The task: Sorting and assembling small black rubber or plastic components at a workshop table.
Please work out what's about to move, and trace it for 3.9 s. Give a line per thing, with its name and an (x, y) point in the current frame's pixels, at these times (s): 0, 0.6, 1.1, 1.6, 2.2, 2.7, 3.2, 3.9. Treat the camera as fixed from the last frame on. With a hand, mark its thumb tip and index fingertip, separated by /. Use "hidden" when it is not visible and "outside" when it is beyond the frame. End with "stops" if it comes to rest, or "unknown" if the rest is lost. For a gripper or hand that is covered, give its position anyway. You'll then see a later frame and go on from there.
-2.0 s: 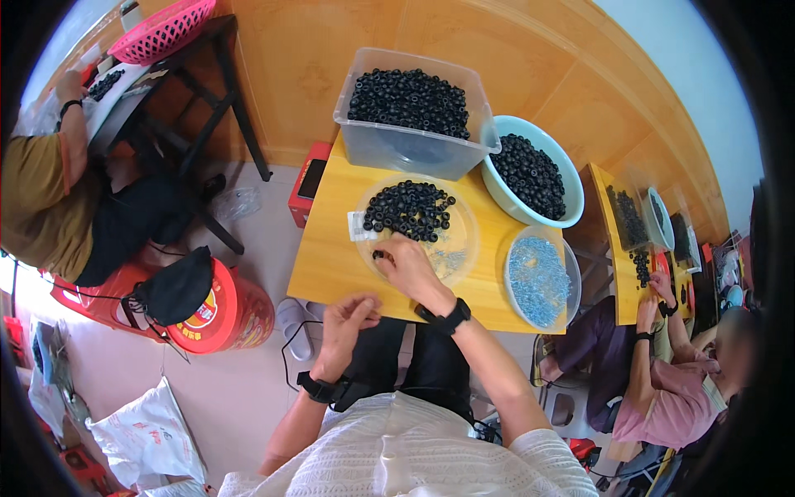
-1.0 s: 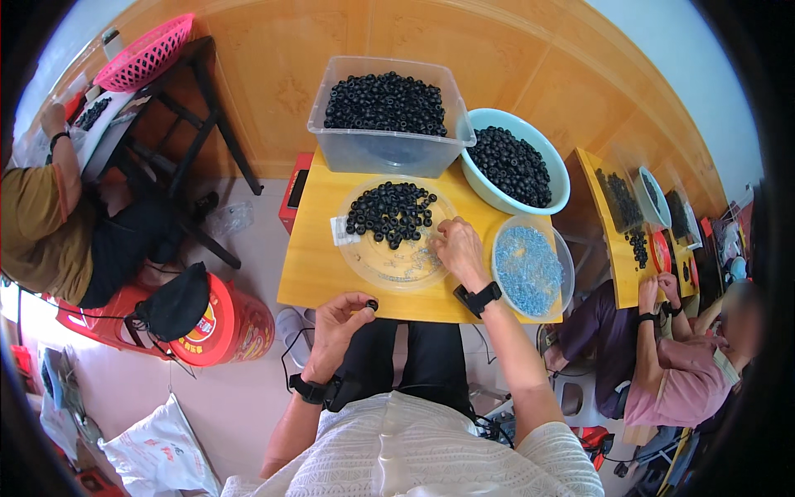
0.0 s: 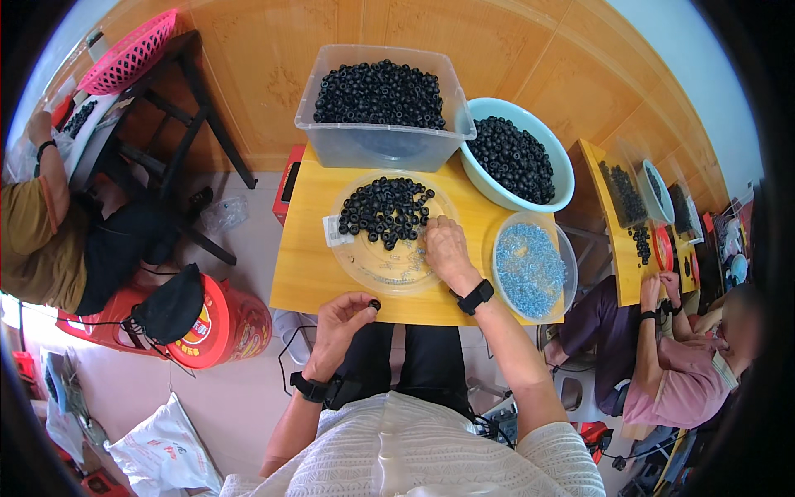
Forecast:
thin metal axle pin: hidden (388, 278) (385, 305) hidden hidden hidden hidden hidden
left hand: (374, 311)/(374, 298) (365, 306)/(369, 292) (375, 316)/(377, 304) (366, 309)/(367, 297) (368, 311)/(370, 297) (362, 310)/(364, 297) stops
right hand: (428, 240)/(429, 230) (401, 280)/(396, 274) (389, 310)/(390, 307) (387, 324)/(384, 312) (458, 245)/(450, 239) (433, 209)/(424, 199) (430, 203)/(421, 196) (422, 234)/(414, 230)

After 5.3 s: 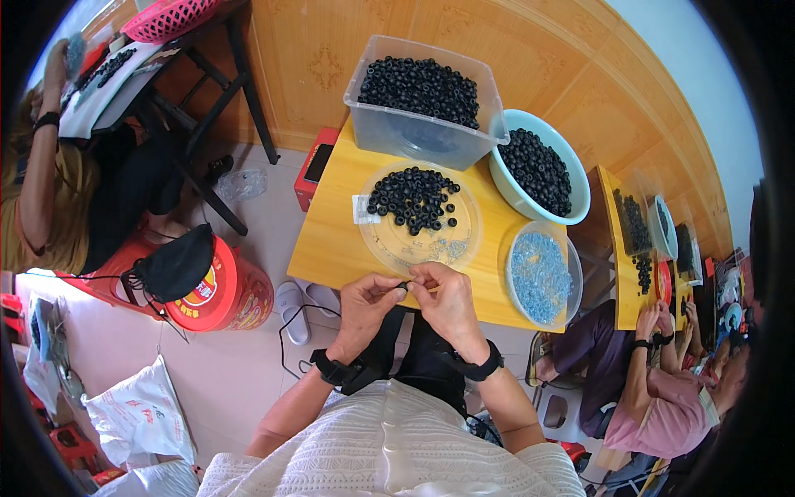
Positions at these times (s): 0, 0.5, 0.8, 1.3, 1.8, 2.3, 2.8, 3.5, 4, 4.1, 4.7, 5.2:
small black plastic wheel: hidden hidden hidden hidden hidden hidden hidden (399, 285) (389, 292) stops
left hand: (402, 292)/(401, 282) (402, 286)/(401, 278) (403, 286)/(404, 280) (402, 288)/(405, 285) (402, 289)/(406, 283) (394, 290)/(398, 285) (390, 294)/(396, 292) (396, 292)/(396, 278) (384, 290)/(388, 280) stops
right hand: (417, 283)/(414, 276) (411, 294)/(413, 280) (410, 295)/(418, 280) (410, 298)/(417, 290) (417, 299)/(421, 291) (538, 190)/(542, 175) (452, 211)/(450, 203) (405, 290)/(403, 279) (444, 250)/(439, 242) (451, 236)/(445, 228) (469, 218)/(465, 212) (464, 225)/(461, 219)

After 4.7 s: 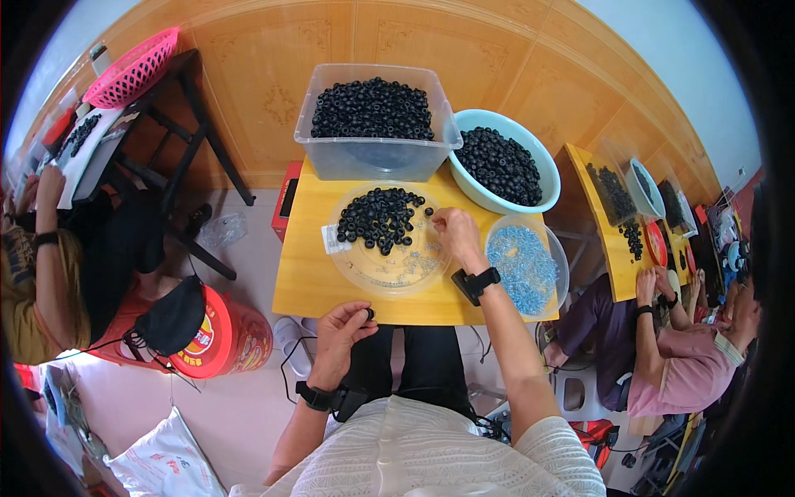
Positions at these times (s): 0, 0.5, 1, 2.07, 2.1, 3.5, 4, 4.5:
small black plastic wheel: (369, 313) (367, 313) (373, 311) (380, 331) (379, 330) (370, 327) (374, 337) (387, 337)
thin metal axle pin: hidden hidden (388, 290) (387, 325) (385, 325) hidden hidden hidden
left hand: (364, 312)/(367, 303) (361, 311)/(365, 303) (365, 309)/(371, 301) (378, 325)/(388, 324) (375, 324)/(385, 322) (367, 325)/(368, 317) (371, 338)/(375, 328) (378, 337)/(381, 328)
right hand: (441, 226)/(436, 221) (437, 234)/(433, 228) (396, 298)/(388, 287) (395, 332)/(393, 320) (395, 331)/(394, 319) (383, 328)/(386, 322) (386, 344)/(389, 338) (610, 261)/(623, 242)

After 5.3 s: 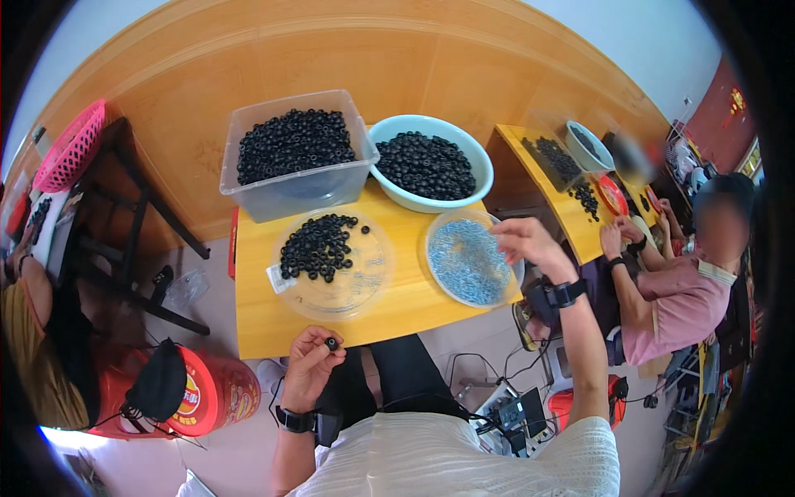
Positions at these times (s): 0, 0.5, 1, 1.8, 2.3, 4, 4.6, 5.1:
small black plastic wheel: (332, 343) (321, 336) (323, 336) (324, 341) (328, 347) (315, 356) stops
left hand: (325, 347)/(327, 335) (314, 340)/(316, 330) (318, 340)/(321, 329) (322, 345)/(323, 335) (323, 348)/(324, 338) (311, 357)/(312, 347) stops
right hand: (502, 237)/(493, 232) (380, 238)/(376, 230) (384, 251)/(383, 249) (445, 267)/(440, 243) (453, 249)/(451, 245) (363, 234)/(362, 234) (361, 250)/(358, 243) (332, 262)/(328, 250)

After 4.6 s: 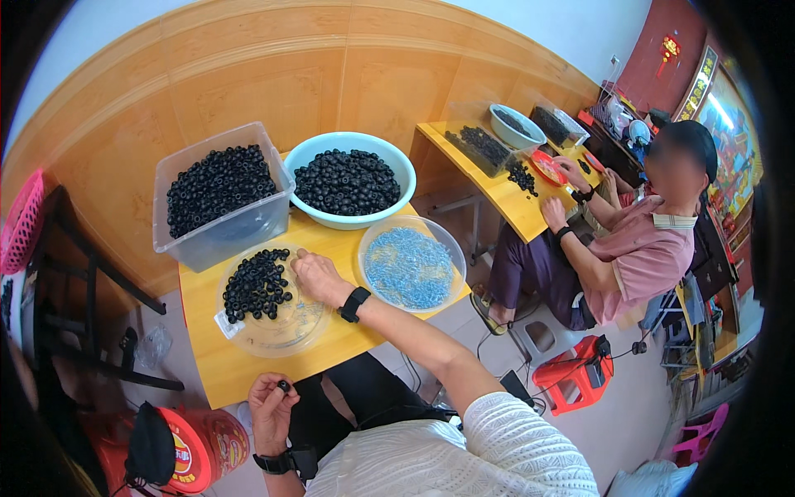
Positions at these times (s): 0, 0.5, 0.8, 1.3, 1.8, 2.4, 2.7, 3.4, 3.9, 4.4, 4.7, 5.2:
small black plastic wheel: (284, 385) (282, 386) (282, 389) (293, 385) (293, 383) (281, 379) (282, 373) (284, 375) (286, 376) (288, 374) (301, 373) (291, 374)
small black plastic wheel: hidden hidden hidden hidden hidden (283, 302) (296, 360) (289, 369) (288, 377) (288, 370) (300, 371) (292, 369)
left hand: (280, 387)/(278, 377) (278, 389)/(275, 378) (277, 392)/(275, 381) (288, 389)/(288, 377) (288, 387)/(288, 376) (277, 385)/(275, 373) (279, 379)/(277, 368) (285, 381)/(279, 369) (288, 382)/(281, 372) (290, 381)/(284, 373) (300, 378)/(297, 370) (294, 378)/(289, 373)
right hand: (303, 277)/(299, 271) (278, 294)/(272, 283) (278, 293)/(277, 288) (321, 272)/(313, 268) (298, 283)/(292, 284) (291, 305)/(285, 303) (299, 358)/(293, 354) (295, 369)/(284, 363) (297, 372)/(286, 370) (295, 367)/(289, 360) (306, 371)/(304, 368) (299, 370)/(294, 364)

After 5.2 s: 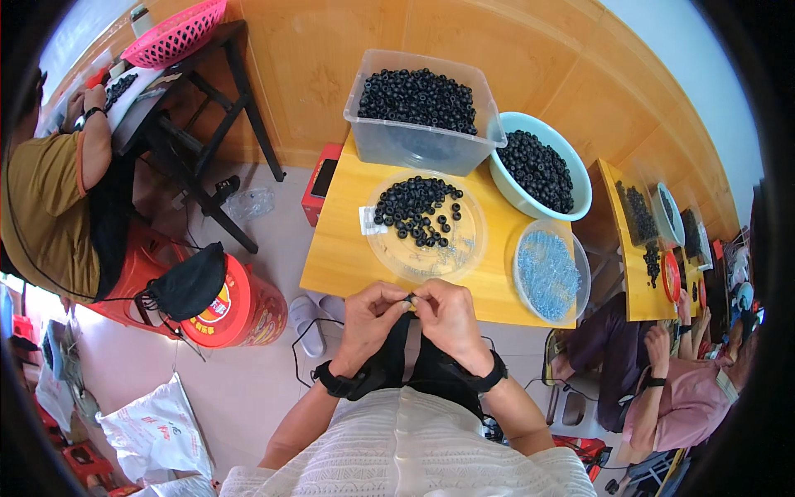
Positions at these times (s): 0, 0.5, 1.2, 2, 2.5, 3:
small black plastic wheel: (407, 299) (406, 295) (406, 292) (401, 307) (398, 315) (450, 299)
small black plastic wheel: (412, 296) (410, 294) (411, 289) (407, 307) (405, 318) (455, 301)
left hand: (407, 305)/(407, 297) (404, 300)/(403, 293) (396, 292)/(398, 287) (400, 304)/(407, 311) (389, 311)/(395, 310) (366, 305)/(371, 302)
right hand: (419, 300)/(417, 293) (409, 305)/(414, 294) (408, 300)/(413, 283) (406, 314)/(409, 312) (404, 324)/(406, 311) (458, 305)/(453, 290)

